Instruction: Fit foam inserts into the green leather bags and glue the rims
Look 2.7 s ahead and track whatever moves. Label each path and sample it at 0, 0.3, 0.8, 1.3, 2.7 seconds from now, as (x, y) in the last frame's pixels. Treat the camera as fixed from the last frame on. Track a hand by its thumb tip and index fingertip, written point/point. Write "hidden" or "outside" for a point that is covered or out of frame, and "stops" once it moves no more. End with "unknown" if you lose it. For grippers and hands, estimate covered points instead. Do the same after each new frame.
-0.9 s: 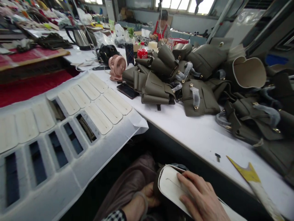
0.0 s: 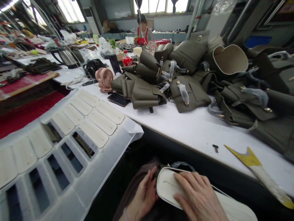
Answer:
olive green leather bag: (177, 214) (173, 215) (172, 216) (172, 218) outside
white oblong foam insert: (204, 201) (206, 203) (208, 205) (209, 205) (211, 208)
left hand: (153, 171)/(162, 166) (156, 172)/(164, 167) (157, 173)/(166, 168) (160, 174)/(166, 168) (163, 177)/(166, 168)
right hand: (178, 192)/(174, 176) (178, 192)/(169, 179) (172, 191)/(168, 181) (172, 191)/(168, 183) (165, 190)/(170, 177)

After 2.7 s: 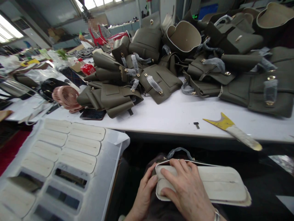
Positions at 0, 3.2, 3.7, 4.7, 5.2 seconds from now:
olive green leather bag: (179, 212) (204, 197) (211, 208) (213, 207) (212, 205)
white oblong foam insert: (202, 184) (196, 182) (194, 187) (193, 184) (196, 183)
left hand: (156, 175)/(158, 164) (241, 196)/(242, 191) (240, 172)/(242, 176) (233, 169)/(241, 176) (234, 169)/(243, 175)
right hand: (161, 188)/(161, 173) (255, 172)/(231, 172) (251, 186)/(238, 182) (244, 183)/(231, 181) (248, 176)/(229, 174)

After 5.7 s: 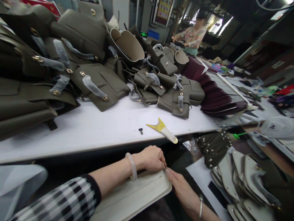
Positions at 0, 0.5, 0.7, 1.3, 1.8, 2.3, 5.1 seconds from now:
olive green leather bag: (147, 212) (149, 209) (148, 208) (136, 220) (137, 214) (142, 215) (129, 175)
left hand: (161, 166)/(167, 169) (160, 166)/(166, 169) (159, 166)/(166, 168) (136, 180)/(148, 163) (141, 182)/(148, 168) (140, 178)/(147, 169) (154, 185)/(157, 169)
right hand: (167, 169)/(158, 169) (163, 169)/(156, 168) (161, 168)/(156, 167) (165, 171)/(158, 162) (166, 159)/(155, 159) (167, 176)/(160, 162) (135, 148)/(136, 154)

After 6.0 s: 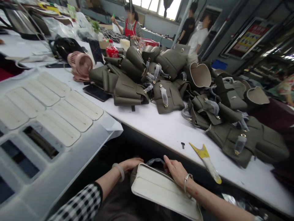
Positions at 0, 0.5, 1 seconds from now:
olive green leather bag: (158, 206) (157, 206) (152, 203)
right hand: (164, 155)/(164, 172) (158, 159)/(158, 173) (146, 162)/(141, 167)

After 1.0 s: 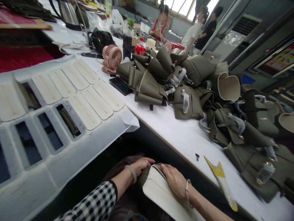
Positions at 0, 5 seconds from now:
olive green leather bag: (158, 207) outside
white oblong foam insert: (171, 198) (179, 204)
left hand: (155, 161)/(155, 163) outside

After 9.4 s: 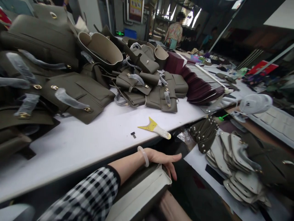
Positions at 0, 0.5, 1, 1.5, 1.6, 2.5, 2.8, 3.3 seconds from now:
olive green leather bag: (133, 190) (133, 187) (136, 178) (135, 183) (135, 184) (138, 182) stops
white oblong foam insert: (140, 196) (140, 194) (148, 185) (142, 189) (142, 192) (145, 189) stops
yellow forked scraper tool: (155, 128) (155, 128) (155, 128) (153, 127) (160, 131) (180, 200) (180, 200) (176, 200)
left hand: (180, 154)/(176, 181) (181, 162)/(170, 185) (179, 163)/(170, 188) (164, 183)/(171, 182) (164, 183)/(171, 182) (169, 183)/(174, 178) stops

